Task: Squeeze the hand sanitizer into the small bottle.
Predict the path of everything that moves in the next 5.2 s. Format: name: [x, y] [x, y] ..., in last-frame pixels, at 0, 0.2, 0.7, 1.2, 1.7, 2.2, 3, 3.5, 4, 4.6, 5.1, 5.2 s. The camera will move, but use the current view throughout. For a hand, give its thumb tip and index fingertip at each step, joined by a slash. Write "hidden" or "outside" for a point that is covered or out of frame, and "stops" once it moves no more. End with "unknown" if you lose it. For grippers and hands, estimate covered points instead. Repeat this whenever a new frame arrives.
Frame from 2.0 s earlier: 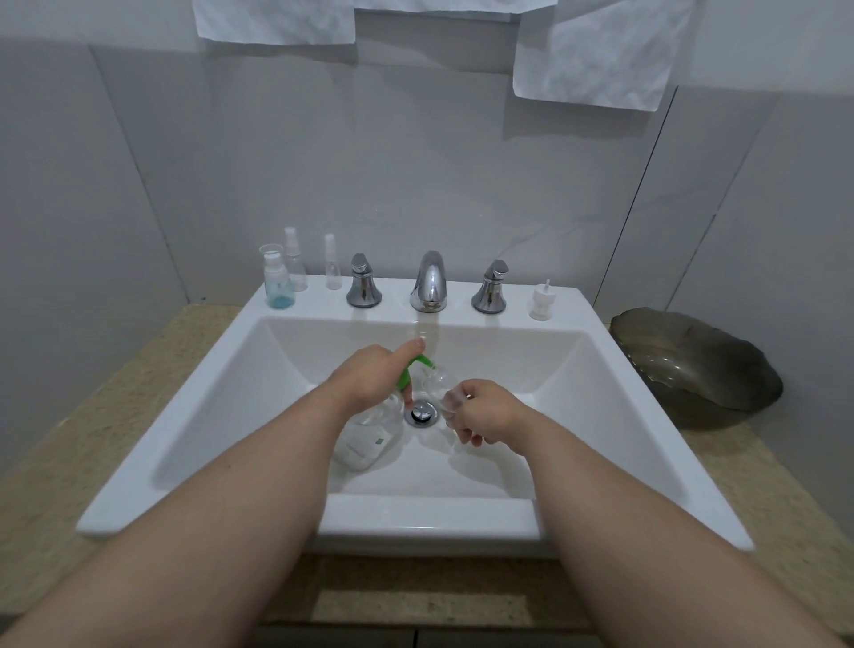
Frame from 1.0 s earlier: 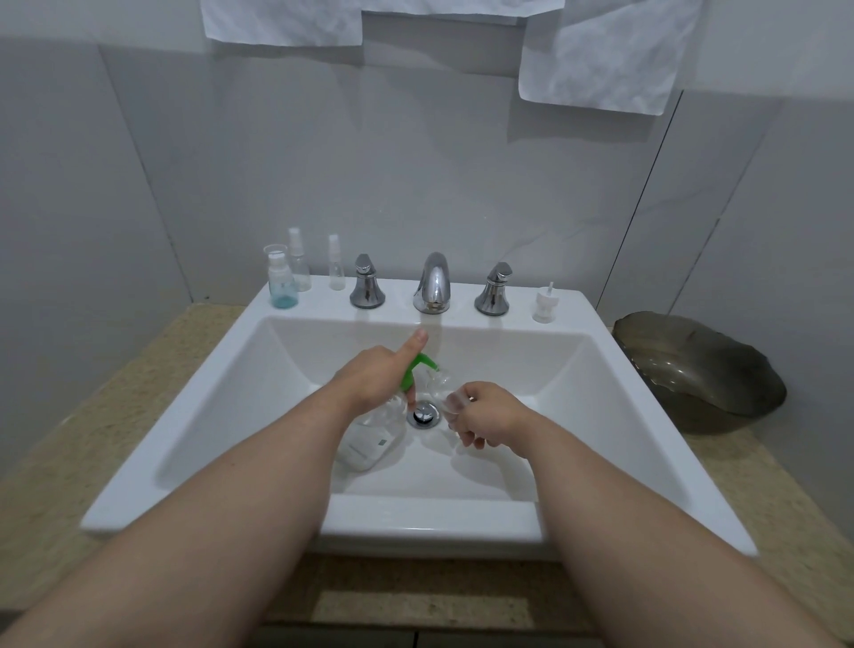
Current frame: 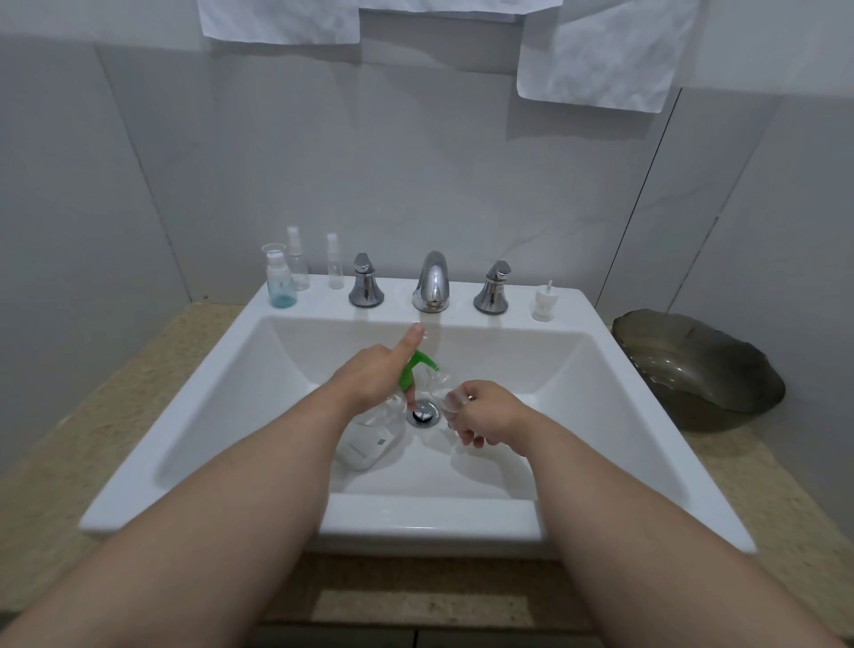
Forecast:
left hand: [421, 322]/[413, 397] [426, 329]/[413, 399] [424, 348]/[414, 401] [428, 329]/[414, 399] [431, 346]/[414, 401] [428, 351]/[414, 401] [424, 345]/[413, 400] [427, 339]/[414, 400] [427, 338]/[413, 398] [419, 354]/[415, 402] [429, 337]/[414, 400] [429, 342]/[416, 400]

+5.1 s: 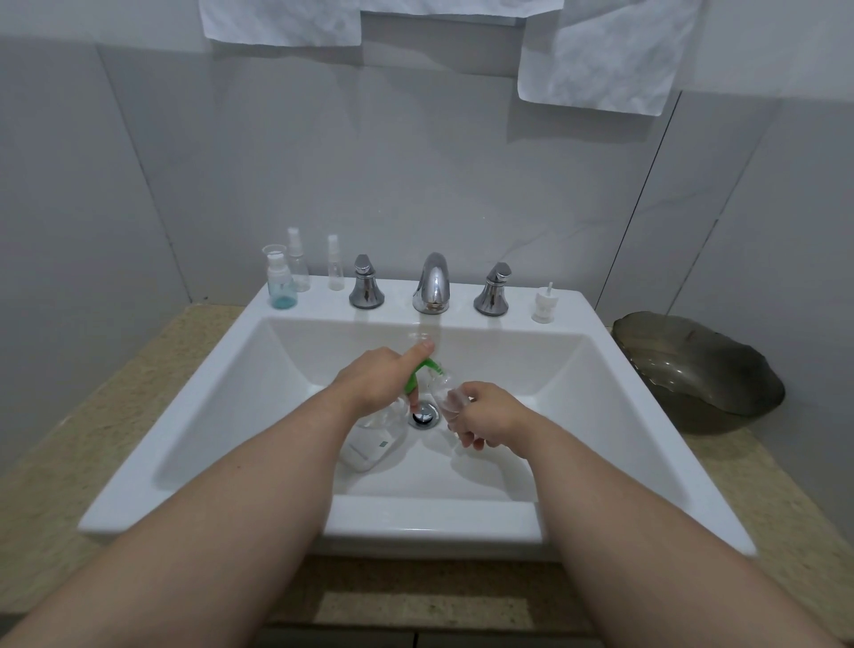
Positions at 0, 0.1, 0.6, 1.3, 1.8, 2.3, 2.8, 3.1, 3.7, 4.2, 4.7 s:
left hand: [430, 339]/[414, 401] [430, 344]/[416, 402] [428, 348]/[415, 402] [423, 356]/[415, 403] [432, 342]/[416, 402] [433, 342]/[415, 402] [430, 344]/[417, 401] [418, 355]/[415, 403] [429, 345]/[415, 402] stops

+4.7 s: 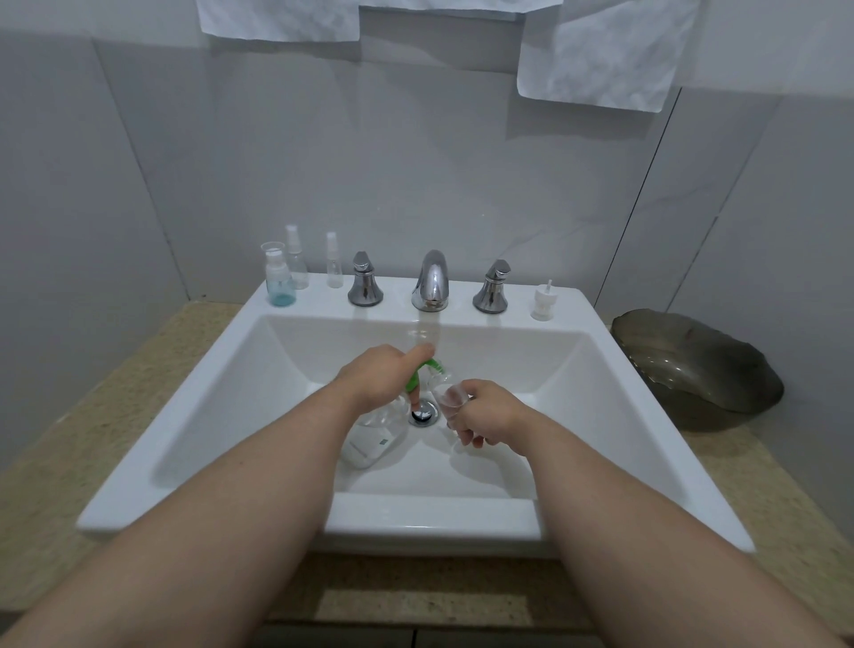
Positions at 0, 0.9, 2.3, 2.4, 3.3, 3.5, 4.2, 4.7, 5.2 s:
right hand: [454, 417]/[452, 414] [453, 415]/[453, 413] [444, 429]/[442, 408] [447, 429]/[441, 408] [450, 430]/[443, 410] [454, 429]/[450, 411] [453, 432]/[446, 411] stops

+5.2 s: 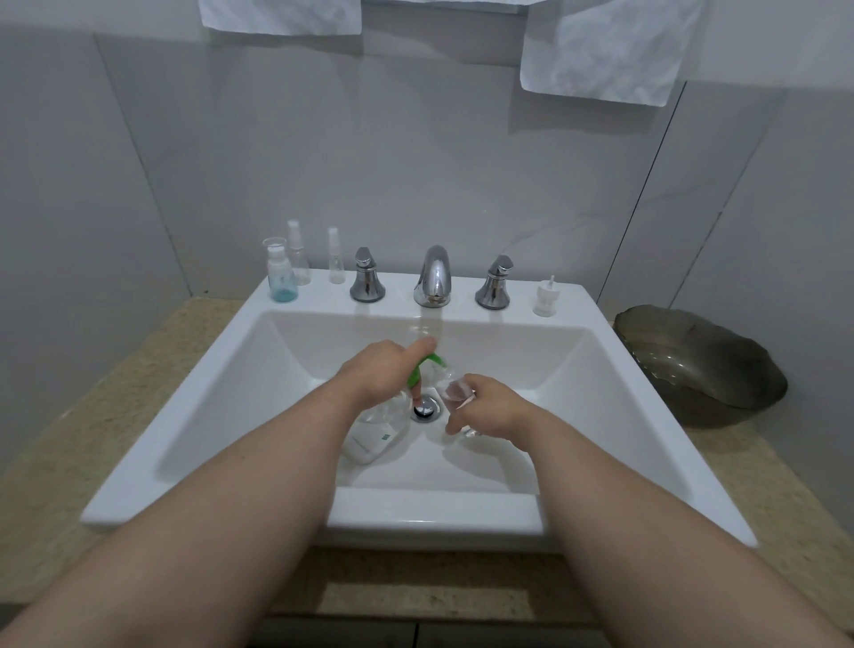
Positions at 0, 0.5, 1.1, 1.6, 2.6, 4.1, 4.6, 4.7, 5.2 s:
right hand: [450, 430]/[449, 403] [449, 429]/[447, 405] [453, 427]/[447, 406] [452, 427]/[448, 406] [459, 425]/[459, 408] [460, 424]/[453, 399] [465, 414]/[456, 408] stops

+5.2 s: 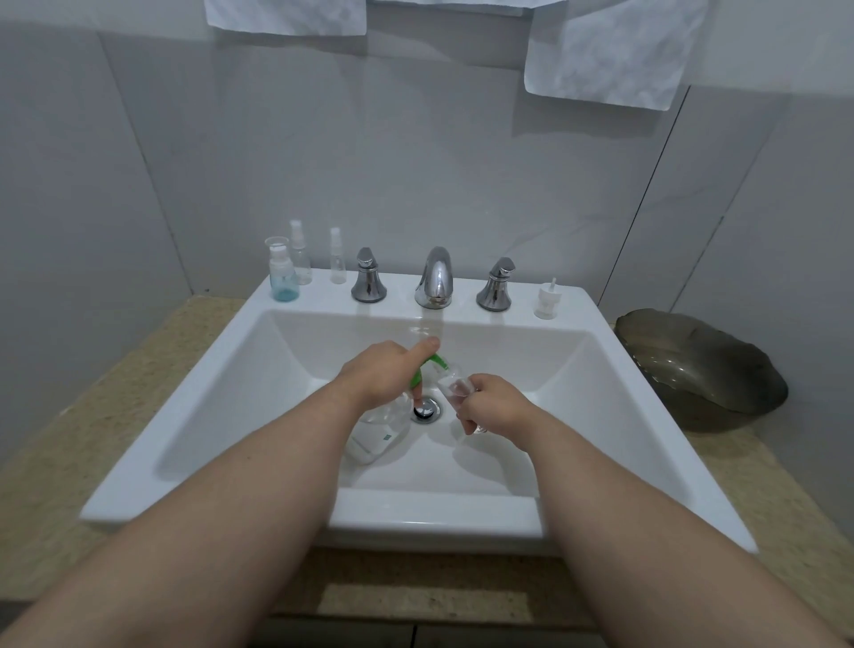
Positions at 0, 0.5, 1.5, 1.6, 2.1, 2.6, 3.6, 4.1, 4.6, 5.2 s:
small clear open bottle: [459, 395] [459, 396] [455, 409] [454, 409] [453, 412] stops
left hand: [436, 337]/[419, 397] [436, 342]/[420, 398] [437, 342]/[420, 398] [438, 342]/[420, 398] [435, 350]/[420, 398] [440, 342]/[420, 398] [444, 344]/[421, 397] [442, 348]/[422, 399] [435, 355]/[421, 398] [449, 346]/[421, 396]
right hand: [468, 414]/[462, 409] [465, 426]/[462, 410] [453, 446]/[453, 424] [451, 447]/[452, 424] [456, 451]/[453, 425] stops

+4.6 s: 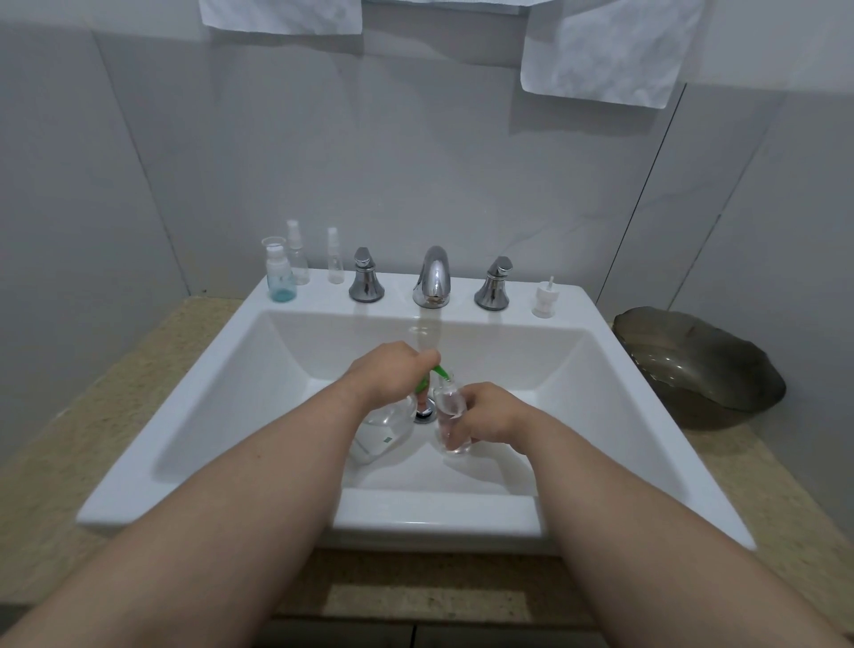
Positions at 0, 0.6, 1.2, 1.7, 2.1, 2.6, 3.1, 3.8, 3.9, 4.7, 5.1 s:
left hand: [433, 354]/[419, 398] [447, 345]/[419, 395] [455, 351]/[425, 398] [448, 355]/[425, 392] [440, 356]/[420, 393] [448, 352]/[423, 393] [442, 356]/[421, 393] [444, 350]/[422, 394] stops

